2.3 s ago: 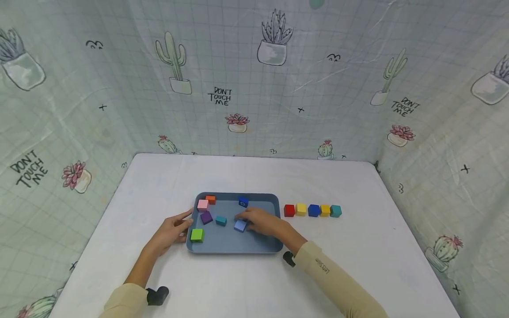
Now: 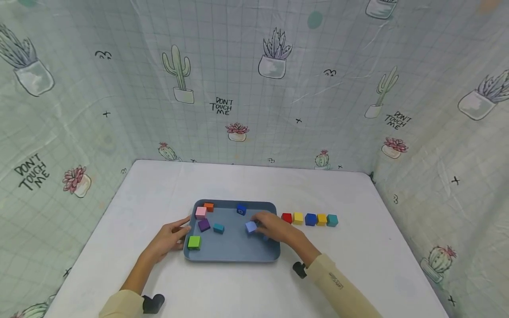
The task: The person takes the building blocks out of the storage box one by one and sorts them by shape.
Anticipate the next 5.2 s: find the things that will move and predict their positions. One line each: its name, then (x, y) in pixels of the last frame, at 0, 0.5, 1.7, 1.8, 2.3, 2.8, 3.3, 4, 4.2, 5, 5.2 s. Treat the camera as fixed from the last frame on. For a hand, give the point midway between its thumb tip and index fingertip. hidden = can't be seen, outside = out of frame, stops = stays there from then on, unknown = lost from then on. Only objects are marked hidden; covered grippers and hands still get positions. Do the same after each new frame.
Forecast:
flat light blue block: (251, 227) (258, 224) (269, 220) (271, 220) (281, 223) (289, 229) (288, 233) (288, 233) (288, 232) hidden hidden
right hand: (250, 227) (258, 225) (270, 222) (272, 221) (282, 226) (290, 232) (289, 235) (288, 235) (289, 232) (266, 229) (264, 232)

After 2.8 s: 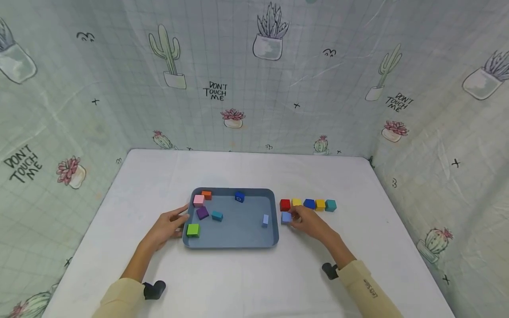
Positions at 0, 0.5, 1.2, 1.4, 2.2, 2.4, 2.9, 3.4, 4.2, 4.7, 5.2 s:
right hand: (287, 220) (286, 223) (286, 223) (286, 220) (263, 218) (262, 220) (261, 223) (262, 222) (264, 218) (268, 216) (270, 217)

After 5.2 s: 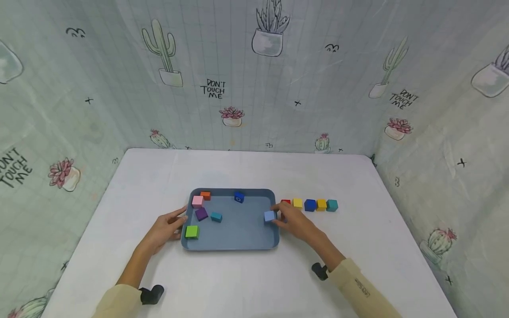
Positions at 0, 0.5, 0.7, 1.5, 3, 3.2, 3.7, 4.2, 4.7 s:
flat light blue block: (270, 216) (269, 217) (272, 216) (292, 215) (299, 222) stops
right hand: (270, 218) (270, 218) (273, 217) (293, 217) (300, 224) (299, 224) (298, 221) (281, 211) (263, 212)

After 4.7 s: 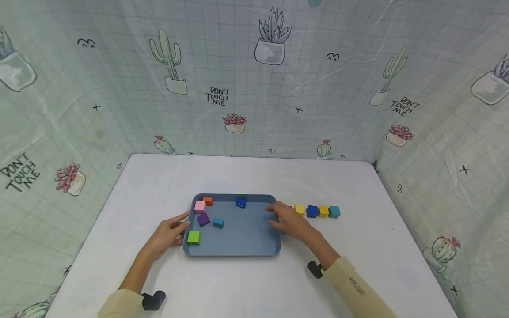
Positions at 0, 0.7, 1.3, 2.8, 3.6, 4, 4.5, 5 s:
right hand: (265, 218) (245, 217) (232, 216) (213, 222) (214, 225) (216, 225) (222, 222) (227, 224)

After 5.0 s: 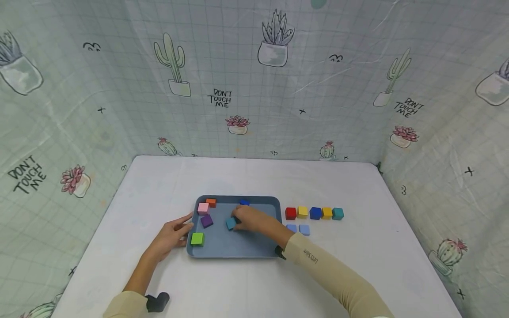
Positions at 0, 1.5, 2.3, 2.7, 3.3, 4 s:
flat teal block: (231, 223) (240, 222) (247, 219) (253, 217) (268, 213) (290, 214)
right hand: (230, 226) (239, 224) (247, 220) (253, 219) (267, 215) (289, 217)

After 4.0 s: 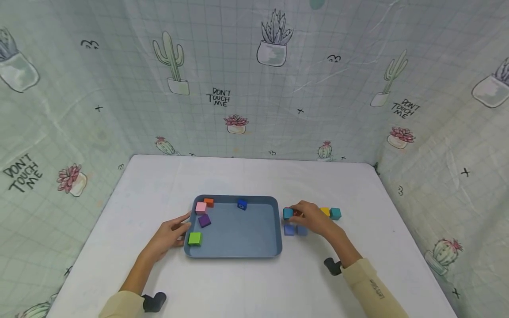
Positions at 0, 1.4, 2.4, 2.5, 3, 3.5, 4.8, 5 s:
flat teal block: (288, 213) (316, 227) stops
right hand: (287, 216) (317, 229) (314, 233) (315, 233) (316, 228) (303, 220) (276, 211) (272, 212)

